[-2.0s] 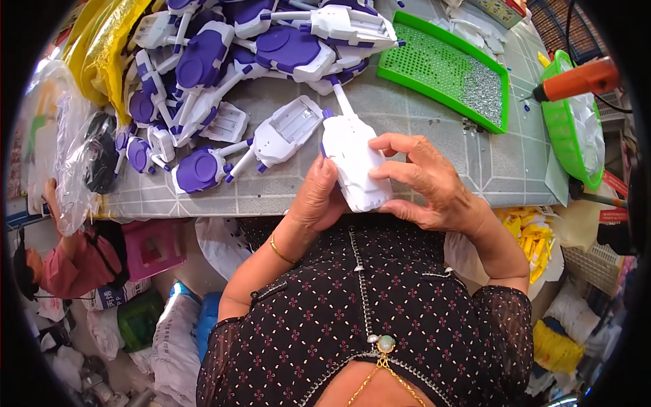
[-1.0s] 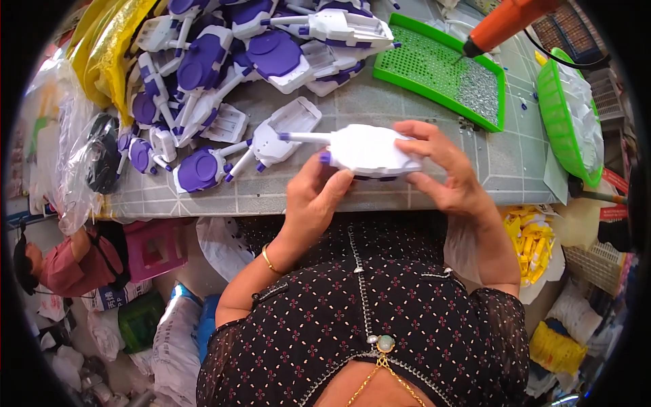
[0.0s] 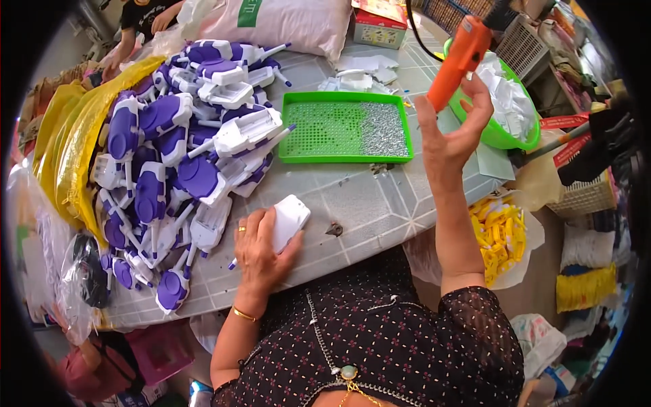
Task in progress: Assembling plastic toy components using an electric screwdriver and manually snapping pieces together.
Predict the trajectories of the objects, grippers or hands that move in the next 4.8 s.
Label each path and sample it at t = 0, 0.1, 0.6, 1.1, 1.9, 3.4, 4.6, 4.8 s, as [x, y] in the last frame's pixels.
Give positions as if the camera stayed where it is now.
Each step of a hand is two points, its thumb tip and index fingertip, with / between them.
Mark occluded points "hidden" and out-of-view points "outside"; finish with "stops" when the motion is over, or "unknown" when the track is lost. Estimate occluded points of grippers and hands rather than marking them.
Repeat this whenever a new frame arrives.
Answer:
white and purple toy walkie-talkie: [282, 224] [282, 222] [285, 221] [284, 219] [286, 221] [286, 223] [287, 223] [267, 238]
orange electric screwdriver: [460, 61] [447, 44] [316, 7] [335, 31] [360, 66] [325, 134] [327, 129] [368, 97]
left hand: [296, 234]/[274, 210] [296, 232]/[274, 208] [299, 234]/[276, 207] [299, 234]/[277, 205] [298, 235]/[275, 204] [300, 234]/[276, 209] [305, 235]/[280, 209] [288, 248]/[261, 227]
right hand: [424, 97]/[469, 80] [423, 78]/[473, 64] [303, 39]/[300, 31] [294, 64]/[311, 56] [326, 77]/[332, 74] [319, 139]/[299, 135] [275, 186]/[284, 160] [344, 111]/[323, 76]

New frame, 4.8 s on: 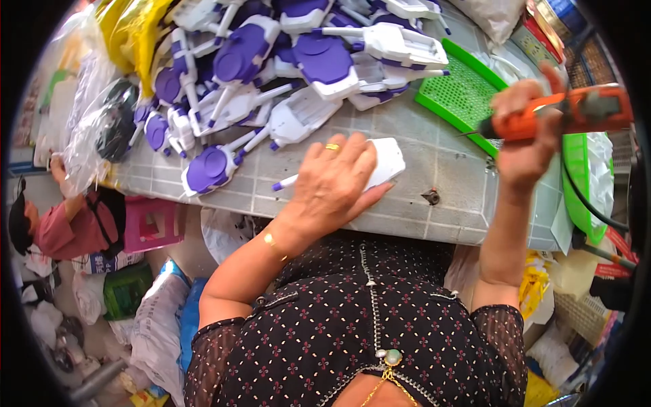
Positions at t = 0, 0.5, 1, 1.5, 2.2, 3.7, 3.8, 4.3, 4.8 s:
white and purple toy walkie-talkie: [368, 166] [230, 228] hidden hidden hidden hidden hidden hidden hidden
white and purple toy walkie-talkie: [302, 115] [302, 115] [323, 135] [351, 174] [369, 187] [354, 190] [353, 188] [366, 160] [385, 164]
orange electric screwdriver: [559, 114] [581, 108] stops
white plastic battery cover: hidden hidden hidden hidden hidden [368, 209] [368, 207] [380, 166] [399, 164]
left hand: [383, 189]/[370, 150] [242, 223]/[227, 215] [254, 247]/[255, 235] [351, 199]/[369, 147] [373, 217]/[381, 155] [335, 210]/[379, 161] [336, 213]/[382, 161] [349, 173]/[371, 163] [391, 195]/[387, 139]
right hand: [555, 114]/[537, 63] [402, 132]/[383, 107] [350, 163]/[342, 146] [467, 216]/[463, 202] [549, 98]/[552, 101] [388, 241]/[384, 210] [389, 241]/[381, 210] [395, 199]/[401, 156] [418, 184]/[425, 151]

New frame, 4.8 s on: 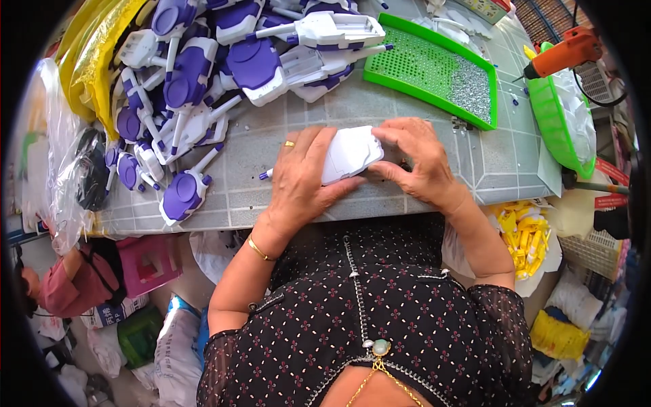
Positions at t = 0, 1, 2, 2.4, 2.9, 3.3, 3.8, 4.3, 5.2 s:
orange electric screwdriver: [564, 54] [520, 35] [501, 39] [534, 66] [516, 105] [516, 103] [519, 123] [517, 103] [523, 41]
left hand: [356, 183]/[338, 129] [352, 178]/[335, 134] [349, 182]/[333, 136] [349, 179]/[332, 137] [352, 180]/[334, 136] [351, 181]/[334, 137] [350, 181]/[335, 136] [354, 183]/[343, 135] [241, 242]/[224, 239]
right hand: [382, 165]/[379, 131] [468, 32]/[473, 20] [441, 23]/[448, 18] [482, 31]/[479, 21] [423, 89]/[417, 57] [413, 91]/[407, 58] [388, 101]/[404, 83] [368, 106]/[391, 88] [235, 179]/[219, 177]

